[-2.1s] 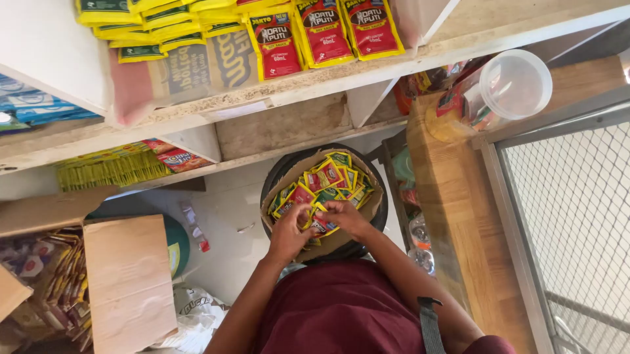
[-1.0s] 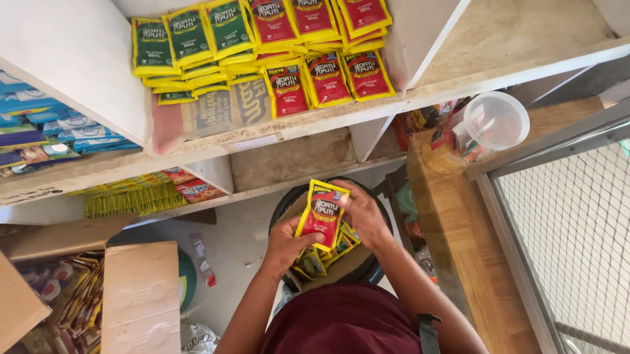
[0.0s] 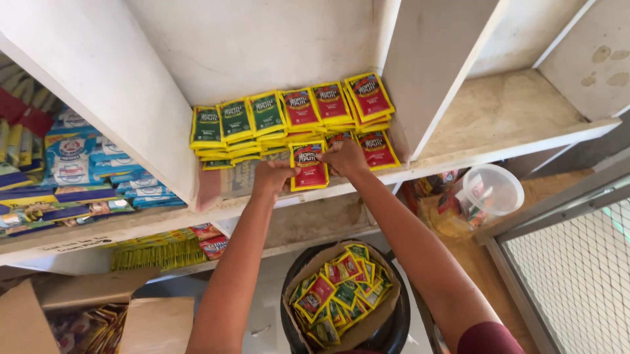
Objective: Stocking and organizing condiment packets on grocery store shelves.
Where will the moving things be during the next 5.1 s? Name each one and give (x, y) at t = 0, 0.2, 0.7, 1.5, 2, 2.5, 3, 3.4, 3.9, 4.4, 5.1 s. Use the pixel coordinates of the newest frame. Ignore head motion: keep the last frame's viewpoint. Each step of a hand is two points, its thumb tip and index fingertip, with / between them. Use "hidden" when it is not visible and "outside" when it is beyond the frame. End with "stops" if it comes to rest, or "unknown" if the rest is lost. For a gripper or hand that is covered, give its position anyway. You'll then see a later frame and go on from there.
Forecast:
red Datu Puti soy sauce packet: (309, 165) (312, 162) (312, 162) (300, 155) stops
left hand: (299, 168)/(295, 167) (300, 166)/(296, 161) (300, 169)/(294, 162) (323, 271)/(322, 264) (317, 340)/(316, 333) (320, 330)/(323, 330) (319, 290)/(322, 282) (330, 299)/(324, 279) (321, 303)/(312, 292) (323, 305)/(316, 310) (329, 318)/(330, 297)
right hand: (316, 154)/(324, 161) (327, 161)/(327, 156) (320, 156)/(326, 150) (361, 277)/(361, 277) (334, 313)/(337, 323) (343, 292)/(344, 301) (334, 312)/(328, 307) (332, 279)/(328, 273) (335, 279)/(332, 273) (344, 260)/(346, 258) (323, 238)/(324, 232)

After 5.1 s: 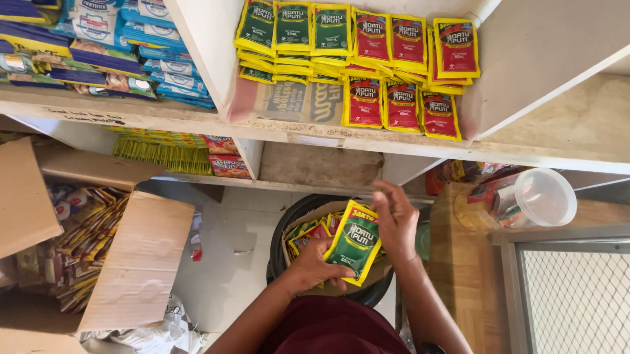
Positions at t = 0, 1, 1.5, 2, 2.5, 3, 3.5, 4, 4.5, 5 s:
green Datu Puti vinegar packet: (354, 243) (325, 154) (328, 97) (328, 104) (330, 101) (325, 100) (329, 99) (331, 101) (328, 105) (329, 99)
left hand: (352, 275)/(355, 255) (319, 161)/(320, 151) (325, 98)/(321, 90) (317, 114)/(311, 106) (312, 87)/(316, 93) (312, 121)/(309, 112) (324, 119)/(309, 120) (324, 122)/(329, 108) (317, 126)/(322, 103) (340, 181)/(348, 171)
right hand: (369, 197)/(370, 191) (339, 153)/(334, 147) (341, 106)/(349, 92) (368, 139)/(367, 130) (337, 128)/(332, 117) (330, 117)/(326, 117) (340, 127)/(341, 130) (319, 147)/(336, 126) (355, 220)/(352, 211) (374, 251)/(370, 248)

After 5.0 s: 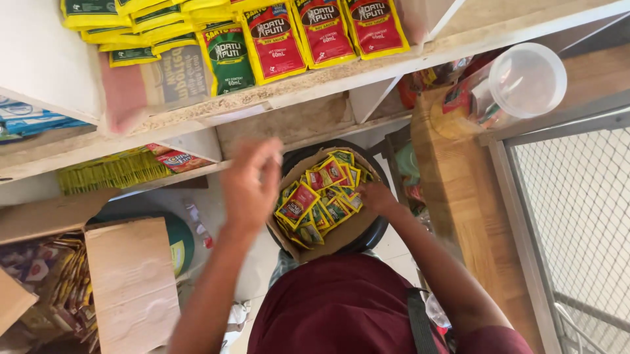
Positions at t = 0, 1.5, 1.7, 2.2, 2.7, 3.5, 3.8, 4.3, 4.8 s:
green Datu Puti vinegar packet: hidden (332, 209) (327, 228) (318, 230) (276, 190) (223, 53) (228, 52) (220, 50) (217, 45)
left hand: (273, 156)/(277, 143) (306, 219)/(309, 216) (294, 202)/(298, 191) (310, 230)/(311, 222) (268, 201)/(268, 192) (219, 67)/(216, 51) (231, 70)/(226, 52) (232, 92)/(227, 60) (214, 68)/(212, 49)
right hand: (361, 191)/(357, 189) (354, 216)/(359, 216) (356, 227)/(360, 226) (343, 190)/(340, 197) (306, 178)/(300, 178) (249, 43)/(249, 40) (256, 39)/(252, 36) (242, 85)/(234, 68) (253, 99)/(246, 89)

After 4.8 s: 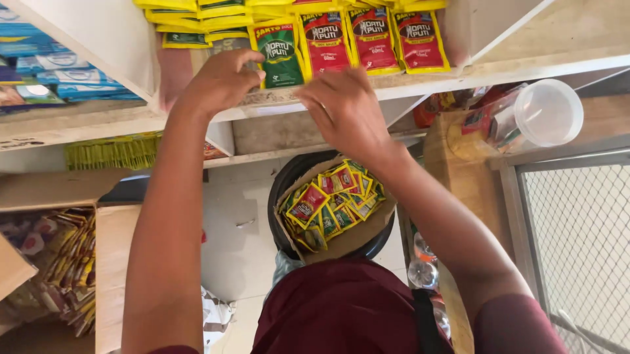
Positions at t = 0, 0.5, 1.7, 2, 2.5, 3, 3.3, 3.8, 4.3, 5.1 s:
green Datu Puti vinegar packet: hidden hidden (337, 212) (323, 209) (323, 203) (345, 220) (347, 229) (242, 93) (240, 77) (231, 79)
left hand: (263, 76)/(260, 59) (301, 84)/(290, 62) (341, 223)/(335, 200) (319, 204)/(324, 200) (303, 199)/(315, 191) (324, 236)/(333, 213) (339, 235)/(348, 221) (234, 96)/(242, 88) (235, 79)/(224, 71) (209, 90)/(200, 61)
right hand: (304, 106)/(300, 97) (344, 223)/(341, 219) (348, 204)/(343, 210) (349, 201)/(346, 198) (351, 200)/(347, 202) (368, 193)/(368, 190) (345, 194)/(344, 186) (264, 91)/(270, 101) (262, 85)/(263, 84) (259, 78)/(257, 73)

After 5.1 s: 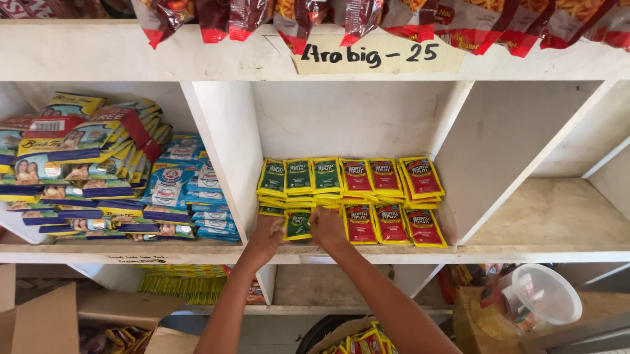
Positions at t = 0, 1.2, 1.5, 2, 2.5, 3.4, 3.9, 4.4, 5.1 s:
red Datu Puti soy sauce packet: outside outside outside outside (349, 353) (374, 339) (368, 347) stops
left hand: (282, 229)/(281, 212) (291, 250)/(286, 252) (293, 236)/(292, 233) (313, 232)/(295, 242) (354, 347)/(357, 339) outside outside outside outside/(345, 324)
right hand: (313, 226)/(313, 223) (314, 270)/(309, 253) (361, 338)/(350, 329) outside outside (379, 352)/(384, 343) outside outside outside

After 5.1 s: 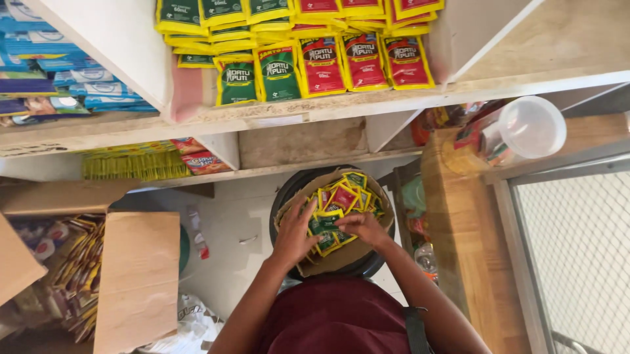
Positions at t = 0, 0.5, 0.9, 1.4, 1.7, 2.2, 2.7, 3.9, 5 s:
green Datu Puti vinegar packet: (326, 226) (349, 219) (335, 195) (326, 189) (303, 174) (272, 152) (222, 81) (204, 94) (198, 96)
left hand: (320, 237)/(315, 199) (342, 224)/(345, 207) (326, 208)/(326, 197) (324, 218)/(322, 203) (312, 206)/(306, 192) (260, 170)/(254, 156) (234, 148)/(205, 121) (250, 122)/(219, 112) (238, 133)/(213, 128)
right hand: (341, 229)/(336, 224) (355, 197)/(354, 177) (351, 195)/(346, 193) (338, 178)/(340, 171) (314, 184)/(314, 161) (282, 153)/(282, 126) (233, 78)/(237, 70) (228, 78)/(225, 72) (224, 108)/(212, 90)

